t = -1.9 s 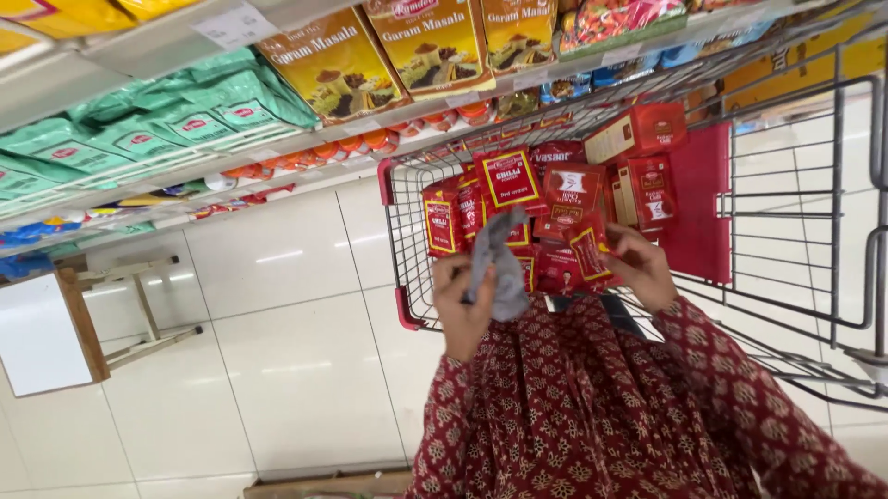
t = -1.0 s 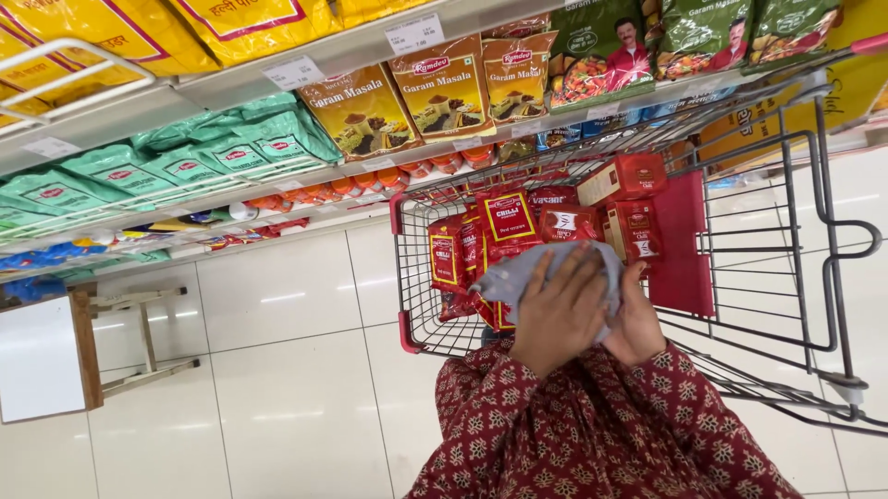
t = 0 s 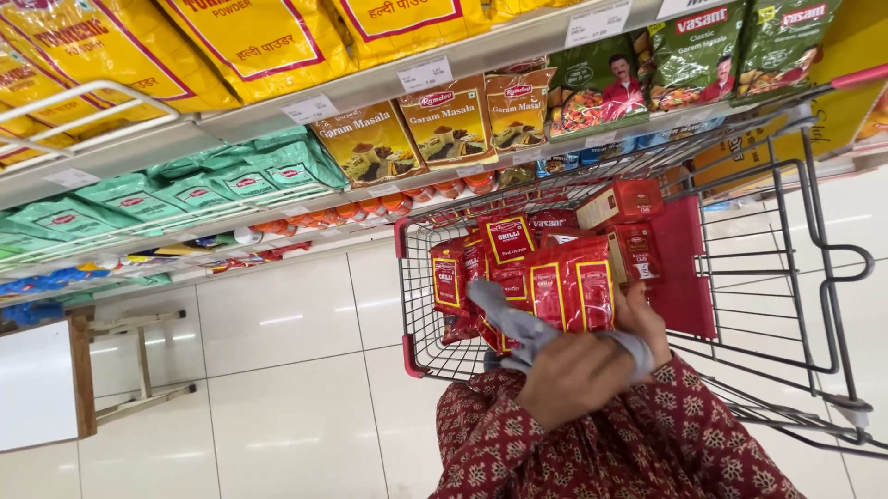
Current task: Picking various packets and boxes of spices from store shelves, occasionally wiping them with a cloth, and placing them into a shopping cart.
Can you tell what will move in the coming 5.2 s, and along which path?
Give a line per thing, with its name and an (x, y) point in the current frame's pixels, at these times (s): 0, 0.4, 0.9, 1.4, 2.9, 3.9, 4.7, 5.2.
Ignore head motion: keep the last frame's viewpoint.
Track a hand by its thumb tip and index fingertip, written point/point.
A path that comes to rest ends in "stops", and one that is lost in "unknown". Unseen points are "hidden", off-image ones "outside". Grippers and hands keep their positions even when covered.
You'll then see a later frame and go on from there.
grey cloth: (534, 335) (557, 302) (575, 285) (561, 310) hidden hidden hidden hidden
red chilli powder packet: (572, 288) (586, 283) (602, 254) (590, 296) outside hidden hidden outside
left hand: (650, 379)/(617, 356) (569, 320)/(554, 295) (632, 342)/(621, 309) (554, 281)/(531, 250) outside unknown
right hand: (648, 280)/(584, 276) (655, 268)/(590, 272) (670, 288)/(594, 275) (595, 315)/(593, 315) unknown

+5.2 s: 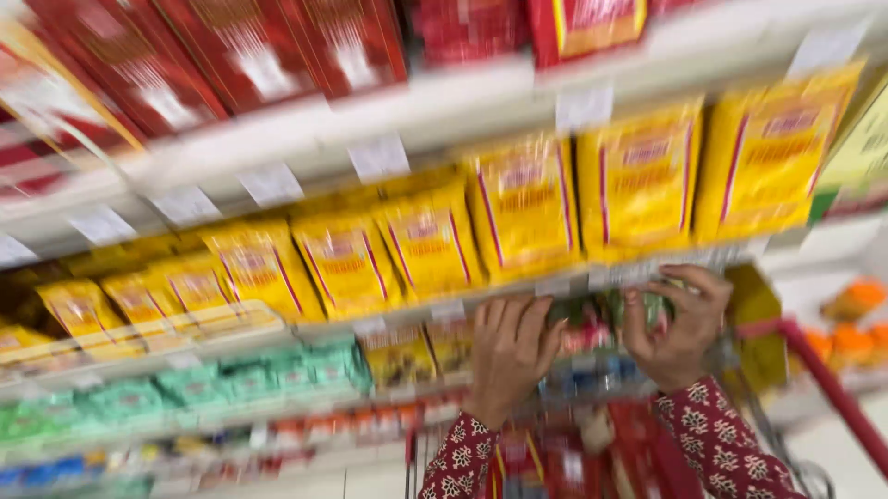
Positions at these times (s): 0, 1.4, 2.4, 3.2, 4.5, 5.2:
grey cloth: hidden (435, 488) (535, 464) (520, 490) (518, 460) outside
red chilli powder packet: hidden outside (586, 482) (589, 498) outside (573, 492)
left hand: (563, 322)/(547, 300) outside outside outside/(561, 489) (562, 488)/(559, 462) (494, 468)/(485, 455)
right hand: (635, 289)/(658, 280) outside outside/(566, 460) outside/(562, 463) outside/(566, 493) (612, 462)/(569, 453)

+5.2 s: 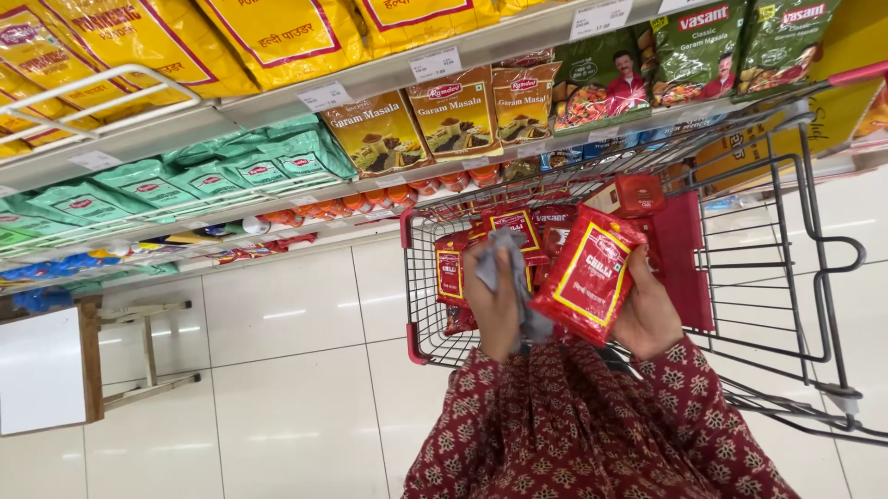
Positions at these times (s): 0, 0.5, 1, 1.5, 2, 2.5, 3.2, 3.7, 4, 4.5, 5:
grey cloth: (511, 284) (575, 320) (548, 300) (542, 302) (553, 315) (533, 323) stops
red chilli powder packet: (590, 273) (580, 286) (612, 242) (581, 261) (590, 268) (587, 259) (549, 190) (552, 84) outside outside outside
left hand: (505, 252)/(496, 240) (544, 263)/(570, 257) (517, 283)/(533, 271) (547, 280)/(529, 259) (563, 310)/(542, 293) (538, 297)/(532, 254) (523, 211)/(481, 150) (543, 159)/(479, 26) outside unknown
right hand: (643, 244)/(592, 236) (604, 244)/(596, 214) (664, 234)/(649, 219) (612, 253)/(588, 244) (624, 252)/(595, 243) (633, 231)/(602, 224) (561, 257)/(577, 162) (568, 174)/(618, 42) outside unknown

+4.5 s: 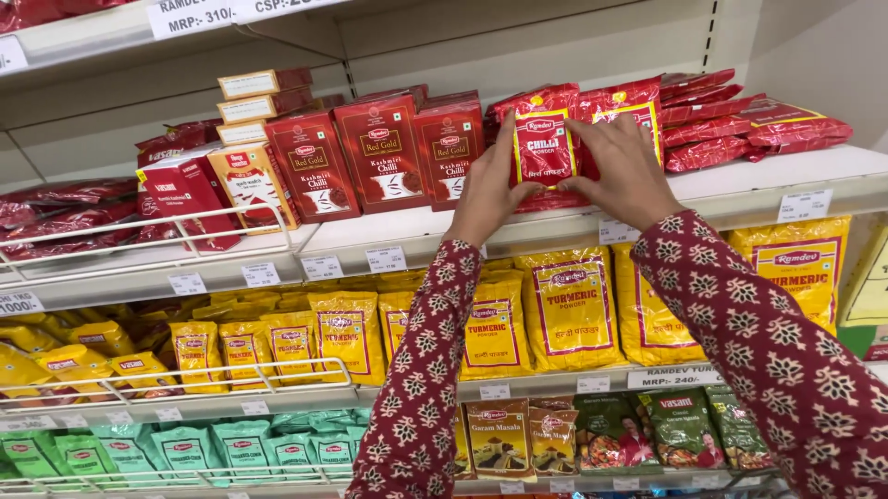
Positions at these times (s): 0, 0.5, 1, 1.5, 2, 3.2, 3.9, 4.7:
left hand: (541, 189)/(510, 107) (533, 188)/(510, 135) (534, 194)/(506, 151) (536, 491)/(530, 476) outside outside outside outside
right hand: (563, 190)/(572, 122) (555, 187)/(554, 137) (563, 189)/(565, 149) (628, 487)/(634, 485) outside outside outside outside

